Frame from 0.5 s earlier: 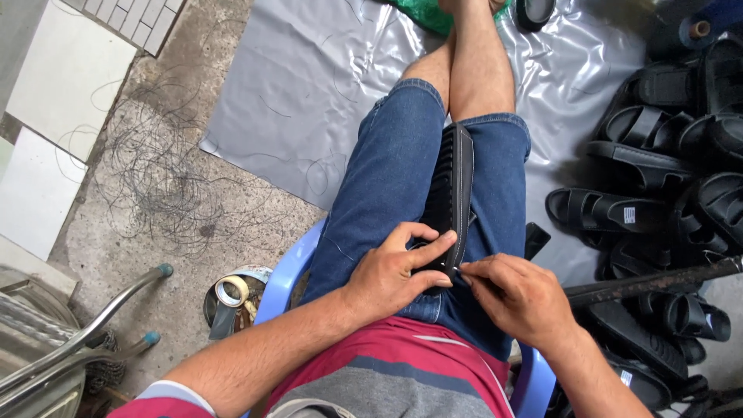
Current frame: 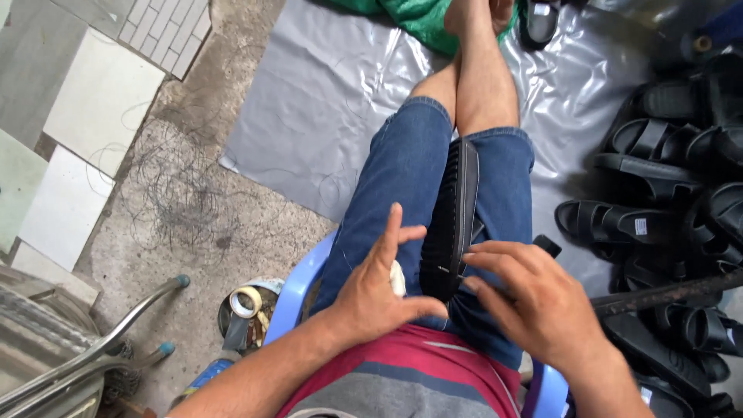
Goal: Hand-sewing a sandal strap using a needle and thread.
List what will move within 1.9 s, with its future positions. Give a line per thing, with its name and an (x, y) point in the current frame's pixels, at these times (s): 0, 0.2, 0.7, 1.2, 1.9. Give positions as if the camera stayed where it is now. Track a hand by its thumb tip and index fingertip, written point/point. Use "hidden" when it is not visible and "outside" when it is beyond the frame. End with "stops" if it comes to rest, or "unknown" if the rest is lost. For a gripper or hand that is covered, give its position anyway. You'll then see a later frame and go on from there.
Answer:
sewing needle with thread: (448, 272) (449, 273) (452, 276) (455, 278) (709, 246)
left hand: (443, 319)/(393, 209) (454, 340)/(415, 226) (419, 289)/(424, 285) (424, 270)/(430, 258) (392, 266)/(418, 228)
right hand: (467, 287)/(468, 263) (433, 292)/(438, 260) (479, 259)/(480, 260) (466, 297)/(464, 271) (709, 288)/(723, 248)

